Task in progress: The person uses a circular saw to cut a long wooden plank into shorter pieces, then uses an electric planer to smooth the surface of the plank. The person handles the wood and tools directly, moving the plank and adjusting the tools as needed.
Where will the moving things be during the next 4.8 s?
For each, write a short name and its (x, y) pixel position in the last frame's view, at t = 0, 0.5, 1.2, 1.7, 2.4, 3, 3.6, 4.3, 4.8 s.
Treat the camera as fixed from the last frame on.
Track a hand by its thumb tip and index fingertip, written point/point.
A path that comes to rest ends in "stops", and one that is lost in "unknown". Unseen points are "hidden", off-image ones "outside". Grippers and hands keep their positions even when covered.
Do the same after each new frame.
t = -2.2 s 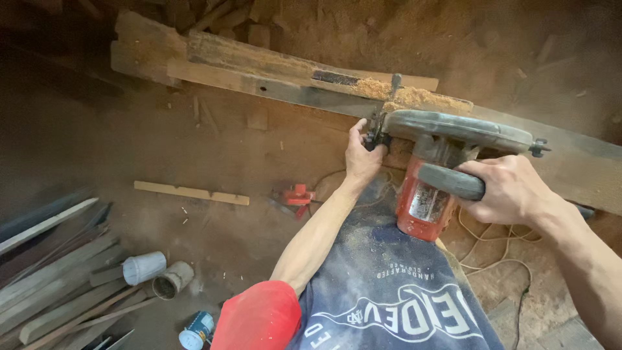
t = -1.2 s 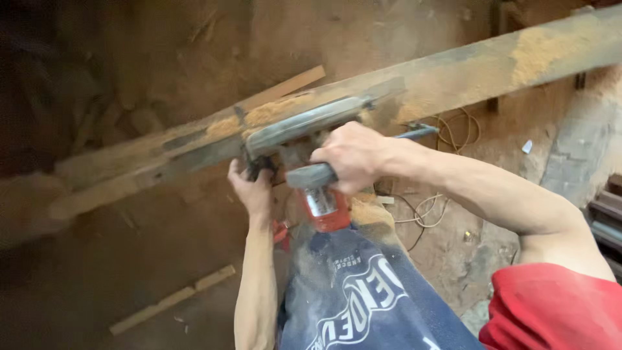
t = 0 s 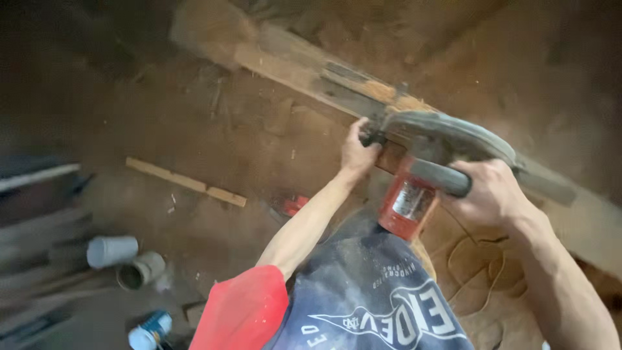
red and gray circular saw: (430, 163) (415, 156) (388, 150) (372, 146) (349, 136) (332, 124) (313, 115) (276, 100) (259, 92)
left hand: (377, 143)/(365, 118) (368, 140)/(350, 110) (341, 132)/(323, 104) (328, 128)/(312, 101) (312, 120)/(298, 95) (295, 109)/(280, 84) (279, 103)/(267, 78) (251, 88)/(237, 65) (236, 80)/(221, 62)
right hand: (444, 194)/(443, 181) (424, 187)/(425, 173) (393, 178)/(393, 159) (376, 175)/(374, 151) (354, 162)/(349, 142) (332, 151)/(328, 129) (312, 142)/(307, 120) (268, 121)/(269, 109) (252, 113)/(249, 101)

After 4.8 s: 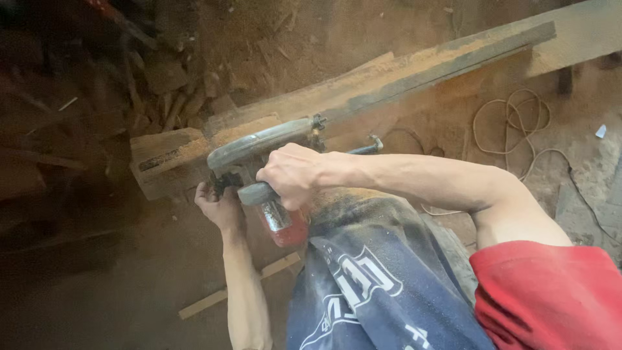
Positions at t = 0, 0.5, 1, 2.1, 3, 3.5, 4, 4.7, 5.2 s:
red and gray circular saw: (264, 173) (246, 177) (217, 194) (300, 225) (220, 227) (228, 194) (245, 211) (254, 216) (254, 216)
long wooden plank with a pale cut face: (379, 95) (379, 95) (379, 95) (379, 95) (379, 95) (379, 95) (379, 95) (379, 95) (367, 91)
left hand: (232, 183)/(206, 183) (218, 190)/(192, 188) (190, 206)/(167, 202) (302, 242)/(289, 255) (309, 247)/(308, 251) (305, 237)/(305, 239) (296, 240)/(294, 242) (361, 242)/(355, 242) (379, 202)/(367, 201)
right hand: (292, 193)/(278, 186) (270, 199)/(259, 191) (225, 219)/(213, 213) (329, 208)/(305, 221) (251, 220)/(235, 222) (259, 192)/(253, 192) (281, 201)/(270, 206) (328, 173)/(318, 169) (393, 82)/(390, 49)

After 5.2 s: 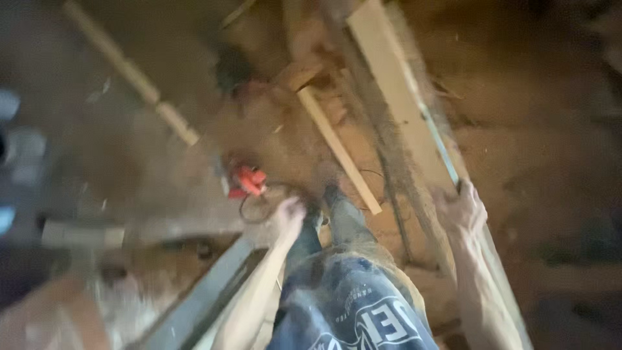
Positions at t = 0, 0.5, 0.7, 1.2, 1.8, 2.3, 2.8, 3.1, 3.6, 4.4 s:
long wooden plank with a pale cut face: (437, 165) (290, 158) (242, 143) (169, 117) stops
short pale wooden plank: (376, 110) (376, 110) (376, 110) (376, 110) (367, 112) (373, 123) (368, 114) (359, 126) (212, 121) (89, 95)
short pale wooden plank: (340, 151) (340, 151) (340, 151) (340, 151) (340, 151) (340, 151) (340, 151) (340, 151) (340, 151) (329, 140)
left hand: (303, 208)/(298, 196) (287, 153)/(294, 154) (244, 170)/(250, 164) (258, 233)/(262, 231) (315, 164)/(314, 164) (296, 180)/(298, 182) (314, 170)/(313, 170) (331, 175)/(325, 173) (286, 187)/(274, 192) (297, 178)/(294, 176)
right hand: (434, 191)/(461, 181) (352, 241)/(356, 190) (298, 230)/(308, 196) (249, 199)/(255, 192) (354, 121)/(359, 114) (356, 105)/(365, 94) (357, 111)/(372, 96) (353, 151)/(368, 135) (187, 107)/(199, 81) (317, 151)/(328, 143)

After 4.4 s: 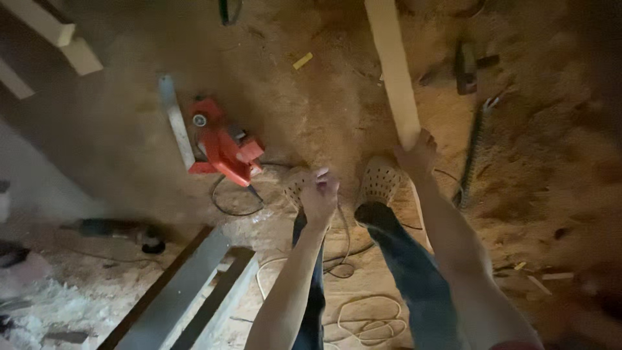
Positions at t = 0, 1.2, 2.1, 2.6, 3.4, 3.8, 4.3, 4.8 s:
left hand: (333, 177)/(327, 169) outside outside outside outside outside outside outside

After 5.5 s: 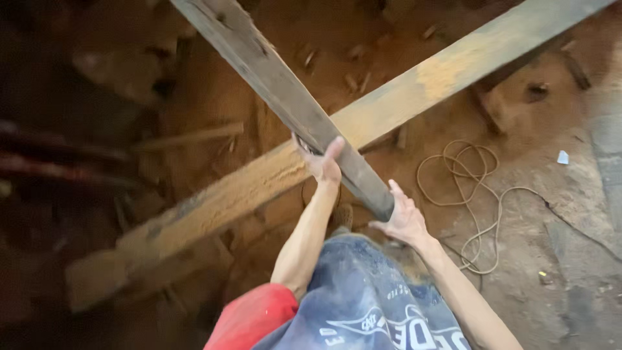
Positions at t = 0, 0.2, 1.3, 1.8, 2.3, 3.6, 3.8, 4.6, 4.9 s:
long weathered gray beam: (296, 107) (271, 129) (346, 120) (414, 72) (381, 85) (365, 119) stops
left hand: (341, 141)/(294, 131) (308, 140)/(271, 146) (349, 137)/(333, 116) (404, 113)/(385, 81) (422, 97)/(392, 76) (391, 115)/(370, 119) (368, 187)/(361, 187) (481, 247)/(472, 257) (461, 277)/(456, 281)
right hand: (370, 220)/(391, 174) (384, 206)/(385, 178) (355, 142)/(342, 112) (470, 66)/(461, 39) (495, 62)/(489, 19) (439, 81)/(442, 70) (411, 97)/(414, 92) (419, 157)/(418, 156) (426, 147)/(421, 147)

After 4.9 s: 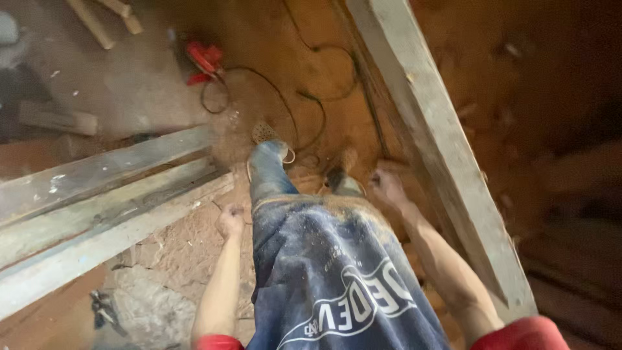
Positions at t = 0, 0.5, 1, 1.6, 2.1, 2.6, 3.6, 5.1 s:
red electric planer: (204, 58) (204, 58) (204, 58) (197, 48) (185, 50) (199, 38) outside (528, 284)
left hand: (239, 205)/(235, 200) (233, 129)/(231, 128) (216, 119)/(222, 120) (220, 135)/(223, 139) (201, 127)/(199, 118) (234, 151)/(232, 148) (297, 224)/(291, 219) (445, 283)/(412, 244)
right hand: (370, 182)/(371, 177) (309, 105)/(316, 104) (212, 67)/(217, 65) (192, 44)/(198, 47) (180, 25)/(179, 39) outside/(191, 15) outside (530, 288)/(529, 277)

